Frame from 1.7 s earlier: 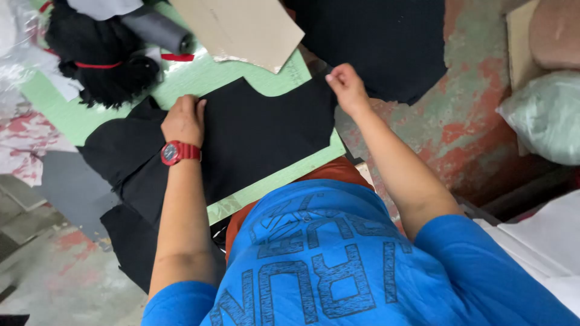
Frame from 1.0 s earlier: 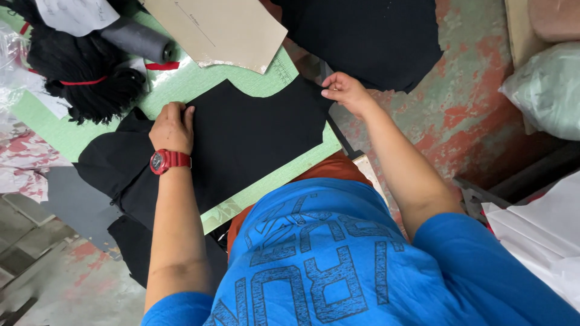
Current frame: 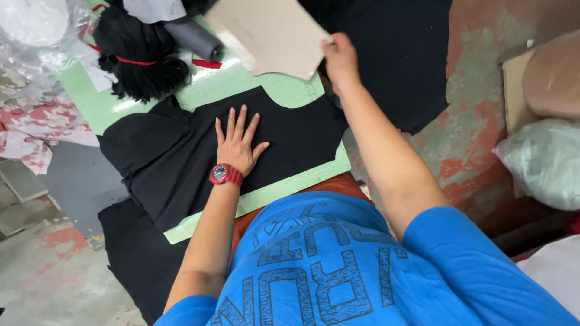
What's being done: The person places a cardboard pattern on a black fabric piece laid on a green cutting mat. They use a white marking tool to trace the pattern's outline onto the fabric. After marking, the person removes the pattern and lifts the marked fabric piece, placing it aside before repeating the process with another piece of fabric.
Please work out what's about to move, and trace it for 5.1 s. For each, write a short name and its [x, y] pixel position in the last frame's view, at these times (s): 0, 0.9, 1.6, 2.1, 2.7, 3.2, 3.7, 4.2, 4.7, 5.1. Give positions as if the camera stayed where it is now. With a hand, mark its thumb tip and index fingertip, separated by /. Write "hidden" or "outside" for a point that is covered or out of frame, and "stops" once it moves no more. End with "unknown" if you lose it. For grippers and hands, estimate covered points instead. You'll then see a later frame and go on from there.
beige cardboard pattern: [270, 36] [287, 130] [301, 128] [302, 127] [306, 127] [305, 128] [300, 124] stops
white marking tool: [355, 108] [344, 118] [359, 114] hidden hidden [341, 150] [312, 163] [290, 174] [286, 172] [337, 155]
left hand: [269, 142]/[258, 114] [272, 150]/[261, 142] [288, 163]/[269, 154] [286, 162]/[269, 151] [287, 160]/[271, 146] [284, 160]/[261, 120] [282, 167]/[289, 142] stops
right hand: [323, 42]/[324, 41] [326, 124]/[333, 116] [346, 116]/[353, 110] [342, 127]/[352, 114] [335, 158]/[339, 149] [336, 158]/[339, 150] [315, 162]/[304, 157] [289, 178]/[284, 172] [288, 180]/[290, 178] [337, 158]/[336, 149]

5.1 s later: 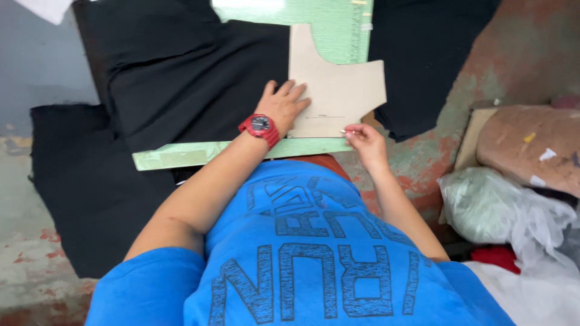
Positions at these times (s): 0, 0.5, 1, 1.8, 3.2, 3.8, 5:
black fabric piece: [217, 80] [217, 80] [217, 80] [217, 80] [217, 80] [217, 80] [241, 87]
beige cardboard pattern: [331, 89] [329, 86] [331, 85] [323, 88] [339, 82] [335, 88] outside
white marking tool: [346, 132] [346, 134] [355, 120] hidden hidden hidden outside
gray thread spool: hidden hidden hidden outside [305, 131] [349, 113] outside
left hand: [288, 126]/[308, 101] [296, 115]/[315, 101] [291, 116]/[312, 97] [295, 101]/[309, 92] [311, 74]/[327, 59] [327, 60]/[330, 59] [228, 35]/[221, 28]
right hand: [345, 135]/[347, 127] [346, 136]/[345, 134] [362, 116]/[358, 117] outside [304, 148]/[311, 124] [346, 132]/[342, 110] outside

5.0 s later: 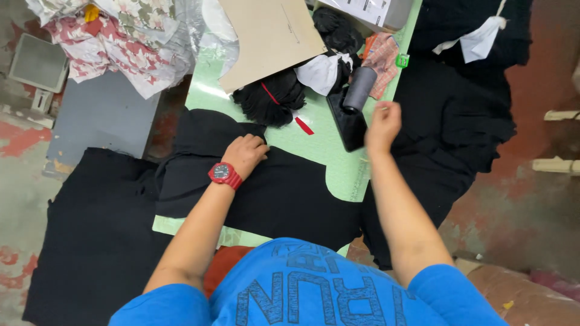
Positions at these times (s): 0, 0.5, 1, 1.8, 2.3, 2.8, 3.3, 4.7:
black fabric piece: [263, 190] [252, 193] [183, 218] [289, 231] [268, 195] [270, 207] [257, 198] [257, 198]
white marking tool: [384, 110] [269, 126] hidden hidden hidden [318, 196] [297, 177] [287, 196]
left hand: [268, 155]/[265, 150] [245, 179]/[245, 175] [4, 189]/[1, 177] [73, 214]/[48, 220] [182, 234]/[178, 228] [273, 210]/[277, 181] [266, 214]/[272, 168] [232, 219]/[222, 181]
right hand: [370, 104]/[373, 103] [264, 142]/[256, 143] [367, 190]/[356, 183] [483, 288]/[495, 281] [354, 272]/[356, 268] [322, 193]/[323, 187] [297, 174]/[299, 175] [291, 197]/[288, 193]

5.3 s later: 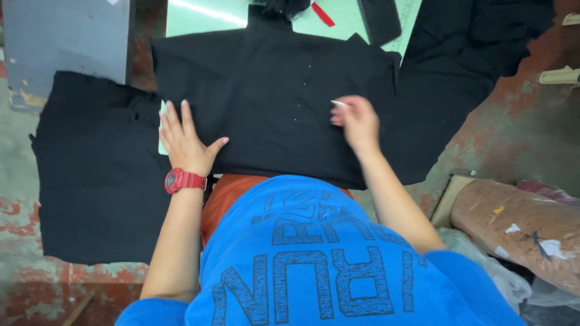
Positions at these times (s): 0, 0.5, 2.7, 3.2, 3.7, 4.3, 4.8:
black fabric piece: [276, 104] [320, 107] hidden hidden hidden hidden hidden
black fabric piece: [101, 170] [101, 170] [101, 170] [110, 199] [114, 193] [73, 236] [171, 152]
left hand: [225, 143]/[186, 102] [249, 148]/[236, 134] [73, 209]/[56, 209] [67, 207]/[66, 210] [56, 201]/[50, 184] [81, 190]/[90, 182] [151, 211]/[152, 211]
right hand: [344, 109]/[342, 104] [364, 158]/[375, 165] unknown

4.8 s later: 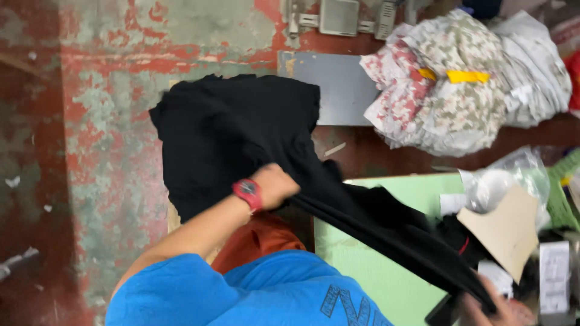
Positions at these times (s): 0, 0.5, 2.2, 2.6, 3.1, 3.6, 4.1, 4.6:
black fabric piece: [331, 195] [420, 282] [399, 237] [363, 240] [367, 253] [360, 248] [367, 255] [359, 247]
left hand: [286, 192]/[286, 193] [394, 121]/[427, 125] [346, 84]/[346, 82] [366, 235]/[385, 221] [397, 252]/[411, 248] [397, 256]/[404, 251] [401, 273]/[401, 270] [394, 256]/[395, 250]

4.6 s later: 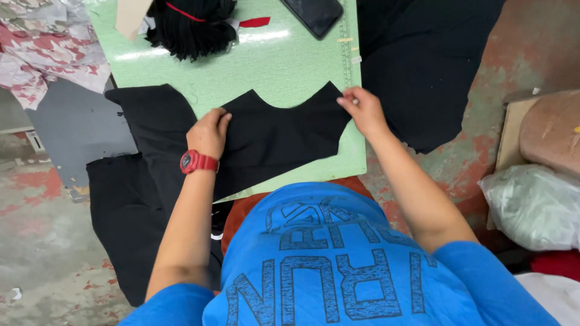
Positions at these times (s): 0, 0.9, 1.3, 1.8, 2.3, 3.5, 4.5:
white marking tool: [353, 101] [346, 89] [345, 84] [347, 83] [346, 82] [359, 94] [357, 88]
left hand: [231, 116]/[225, 112] [228, 112]/[222, 110] [235, 108]/[228, 106] [275, 169]/[269, 167] [277, 183]/[276, 180] [329, 154]/[329, 154] [283, 110]/[277, 105]
right hand: [337, 101]/[343, 96] [329, 89]/[336, 85] [330, 86]/[337, 82] [331, 84]/[338, 82] [333, 84]/[340, 82] [343, 95]/[353, 96] [343, 89]/[350, 89]

